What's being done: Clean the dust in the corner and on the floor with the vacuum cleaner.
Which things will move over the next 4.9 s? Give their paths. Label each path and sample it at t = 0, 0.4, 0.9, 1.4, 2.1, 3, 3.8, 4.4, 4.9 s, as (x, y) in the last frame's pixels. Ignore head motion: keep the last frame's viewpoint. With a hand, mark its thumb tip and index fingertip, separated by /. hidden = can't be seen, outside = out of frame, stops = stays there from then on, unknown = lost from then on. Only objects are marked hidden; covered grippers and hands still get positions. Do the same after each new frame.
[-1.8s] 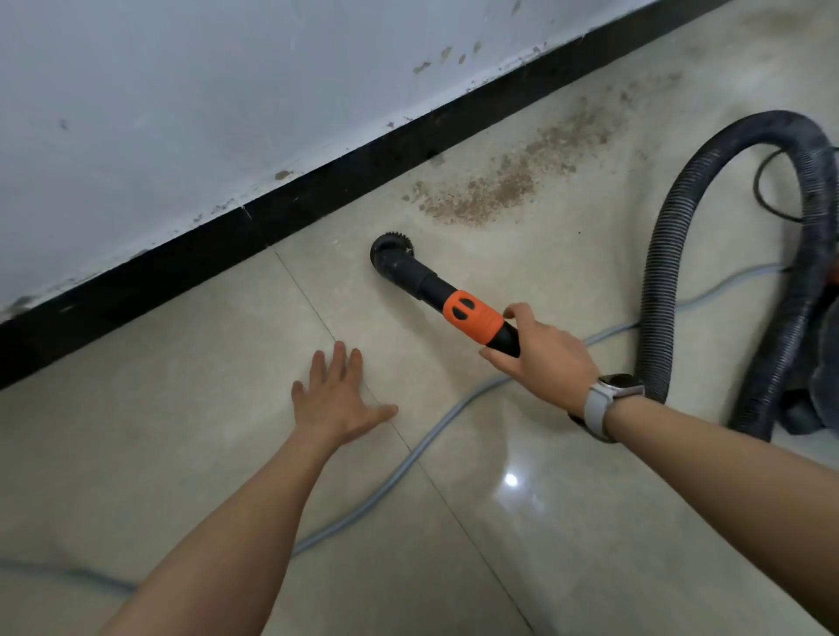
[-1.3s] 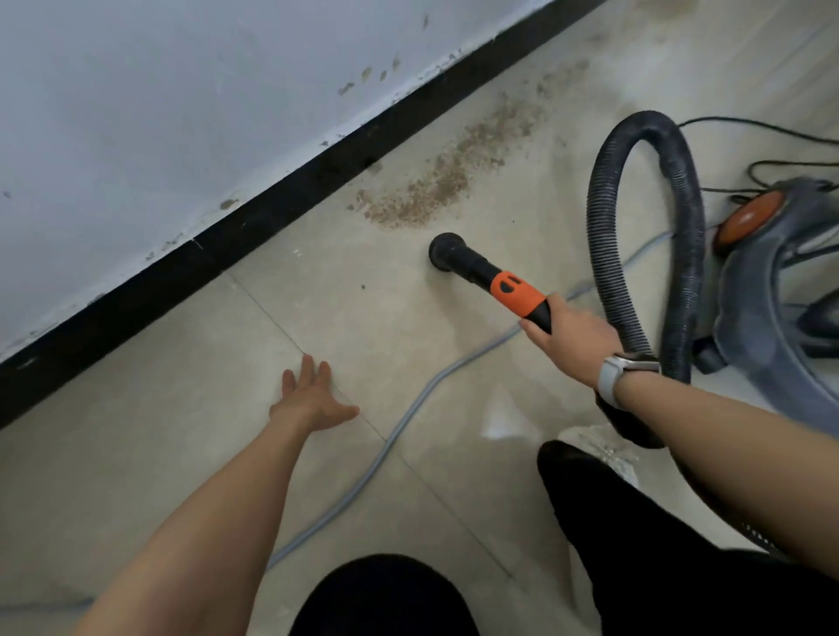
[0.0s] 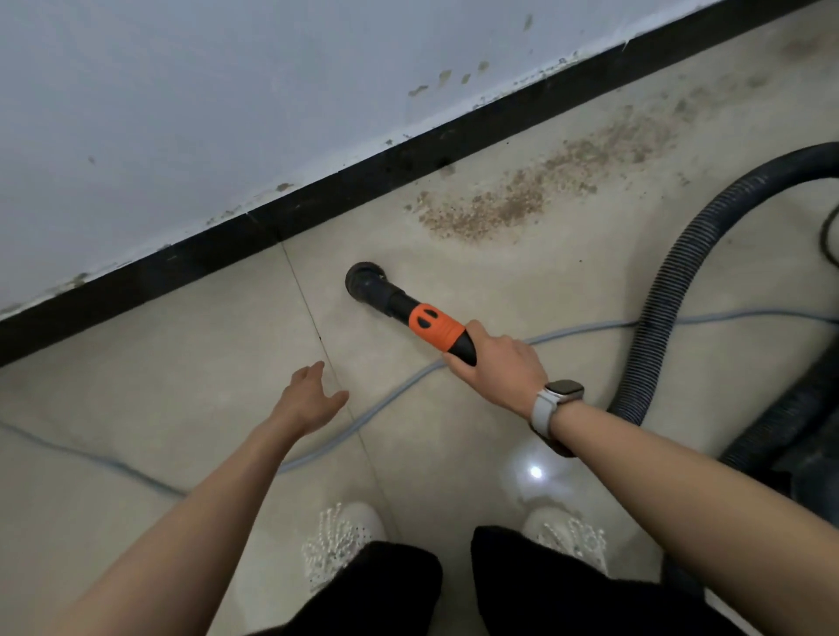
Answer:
black and orange vacuum wand with brush nozzle and hose: (437, 327) (525, 402) (662, 339) (601, 321) (559, 365) (459, 259) (508, 221) (465, 269) (505, 246)
left hand: (345, 388)/(315, 358) (374, 395)/(344, 363) (455, 377)/(440, 336) (447, 389)/(451, 350) (424, 390)/(425, 352) (400, 360)/(386, 303) (419, 282)/(402, 267) (464, 239)/(431, 241) (510, 224)/(478, 222)
right hand: (444, 352)/(468, 337) (539, 426)/(559, 413) (652, 362)/(676, 375) (597, 349)/(626, 352) (564, 392)/(594, 384) (468, 283)/(491, 271) (508, 246)/(538, 245) (477, 313)/(507, 316) (509, 286)/(533, 301)

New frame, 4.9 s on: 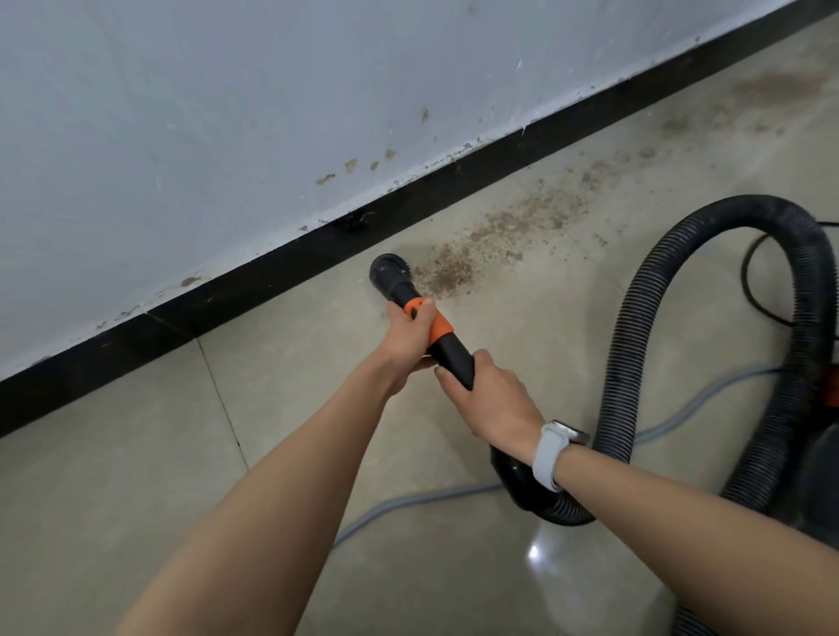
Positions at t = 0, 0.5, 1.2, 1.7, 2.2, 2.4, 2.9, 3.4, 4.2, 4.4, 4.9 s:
black and orange vacuum wand with brush nozzle and hose: (430, 321) (396, 379) (420, 377) (401, 431) (436, 458) (482, 433) (580, 539) (388, 470) (552, 603) (549, 626) outside
left hand: (431, 298)/(403, 298) (390, 357)/(368, 351) (412, 355)/(381, 355) (394, 407)/(376, 406) (420, 437)/(437, 444) (392, 466)/(389, 457) (335, 563)/(343, 504) (315, 591)/(339, 537) (396, 600)/(405, 516) (411, 626)/(415, 565) outside/(396, 551)
right hand: (437, 365)/(466, 377) (417, 432)/(450, 430) (434, 430)/(460, 441) (425, 489)/(456, 492) (435, 487)/(462, 451) (484, 458)/(519, 436) (574, 574)/(609, 555) (392, 494)/(427, 468) outside/(560, 594) outside/(556, 607) outside/(525, 610)

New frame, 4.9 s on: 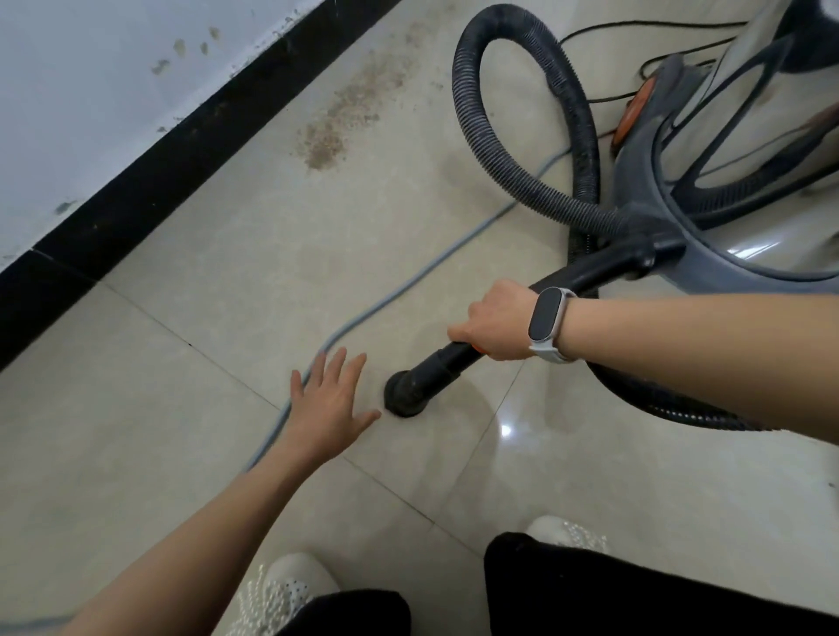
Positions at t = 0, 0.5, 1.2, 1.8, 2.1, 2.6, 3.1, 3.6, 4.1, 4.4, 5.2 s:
black and orange vacuum wand with brush nozzle and hose: (492, 330) (522, 302) (437, 255) (466, 317) (453, 319) (370, 256) (275, 262) (237, 153) (326, 145) (344, 120) (359, 110)
left hand: (379, 404)/(359, 348) (355, 412)/(339, 358) (276, 357)/(250, 340) (312, 422)/(286, 370) (297, 408)/(283, 370) (225, 406)/(198, 376) (169, 332)/(188, 344) (136, 131)/(174, 155) (299, 126)/(302, 144) (315, 101)/(316, 123) (337, 90)/(319, 106)
right hand: (472, 329)/(458, 325) (505, 300)/(491, 300) (429, 253)/(412, 251) (460, 326)/(449, 331) (446, 324)/(433, 328) (362, 262)/(357, 260) (258, 265)/(252, 258) (263, 180)/(269, 148) (355, 150)/(360, 134) (367, 129)/(378, 119) (376, 120)/(397, 122)

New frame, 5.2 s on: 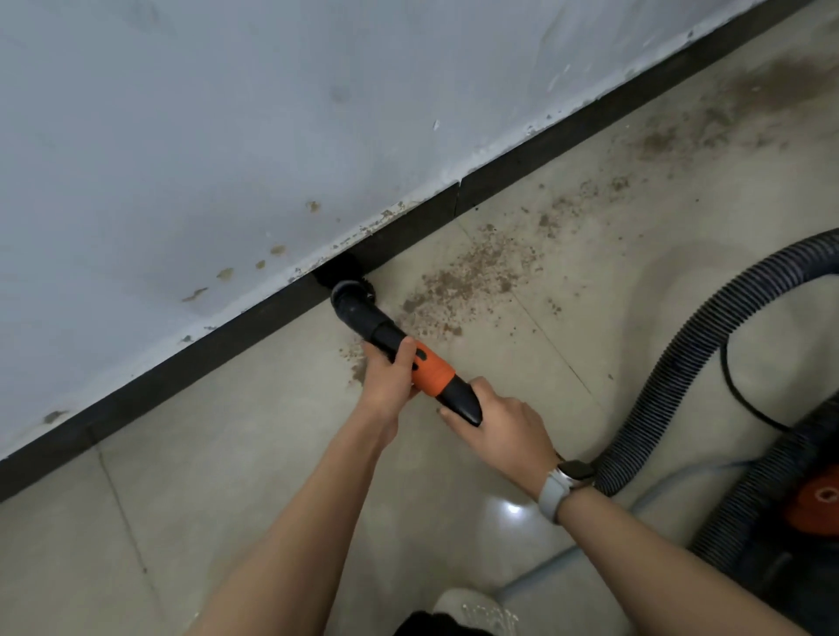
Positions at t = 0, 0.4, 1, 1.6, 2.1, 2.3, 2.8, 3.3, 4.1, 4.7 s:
black and orange vacuum wand with brush nozzle and hose: (427, 368) (355, 461) (420, 433) (447, 389) (424, 404) (462, 377) (413, 382) (450, 352) (486, 365) (496, 311)
left hand: (409, 335)/(386, 326) (334, 422)/(315, 413) (405, 391)/(359, 385) (438, 346)/(404, 341) (411, 362)/(375, 359) (456, 337)/(444, 334) (397, 340)/(366, 335) (438, 315)/(408, 312) (481, 321)/(449, 314) (495, 273)/(464, 269)
right hand: (438, 407)/(469, 399) (366, 508)/(404, 481) (425, 478)/(465, 476) (448, 436)/(487, 439) (426, 449)/(464, 450) (462, 421)/(501, 430) (419, 425)/(458, 420) (454, 393)/(490, 394) (480, 406)/(514, 419) (492, 346)/(521, 358)

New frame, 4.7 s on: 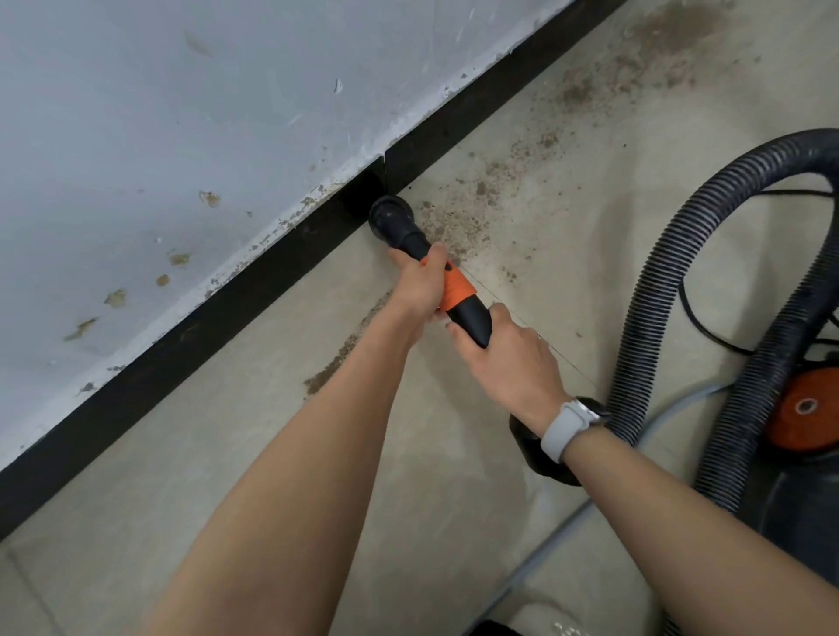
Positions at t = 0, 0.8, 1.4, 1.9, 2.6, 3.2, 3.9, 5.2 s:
black and orange vacuum wand with brush nozzle and hose: (448, 285) (380, 433) (411, 467) (373, 501) (448, 506) (463, 472) (439, 436) (468, 311)
left hand: (439, 244)/(407, 248) (351, 391)/(313, 397) (378, 425)/(334, 422) (337, 463)/(325, 459) (414, 457)/(385, 456) (434, 420)/(412, 418) (412, 393)/(391, 389) (459, 267)/(447, 278)
right hand: (450, 322)/(484, 330) (398, 489)/(441, 467) (429, 524)/(468, 500) (397, 557)/(435, 521) (471, 576)/(505, 550) (478, 538)/(516, 521) (448, 497)/(495, 489) (469, 353)/(506, 363)

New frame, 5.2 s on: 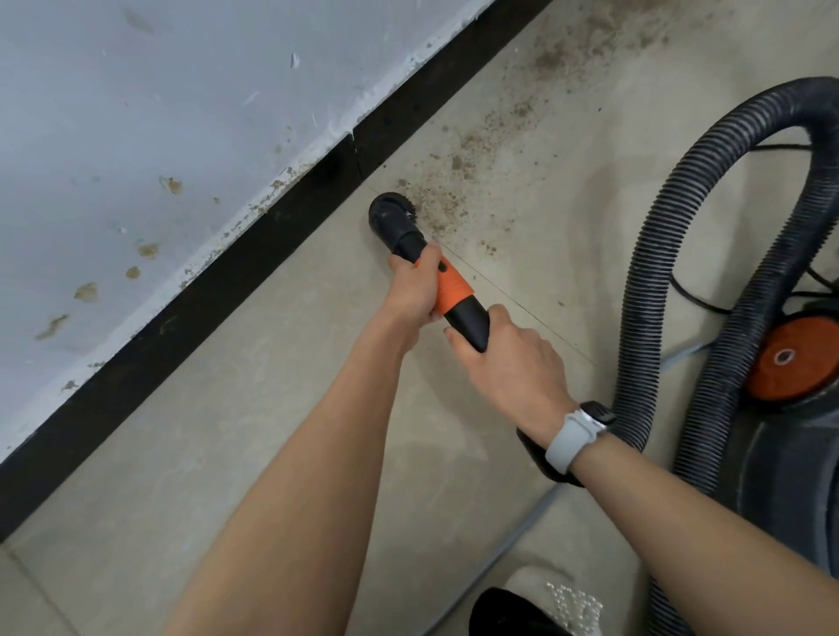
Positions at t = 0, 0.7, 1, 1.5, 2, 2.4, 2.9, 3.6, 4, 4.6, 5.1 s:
black and orange vacuum wand with brush nozzle and hose: (446, 285) (415, 446) (451, 476) (528, 395) (472, 378) (529, 365) (497, 367) (631, 426) (547, 363) (500, 376) (512, 317)
left hand: (434, 241)/(424, 255) (382, 404)/(370, 402) (415, 435)/(404, 442) (506, 345)/(492, 356) (449, 332)/(439, 336) (516, 319)/(510, 334) (484, 318)/(475, 327) (636, 374)/(622, 387) (546, 314)/(532, 325) (488, 325)/(480, 325) (508, 273)/(510, 291)
right hand: (448, 326)/(485, 333) (434, 504)/(473, 487) (476, 533)/(512, 510) (535, 448)/(583, 450) (478, 427)/(524, 426) (530, 416)/(578, 426) (494, 418)/(540, 427) (614, 468)/(649, 507) (534, 406)/(572, 429) (499, 421)/(544, 430) (502, 356)/(535, 379)

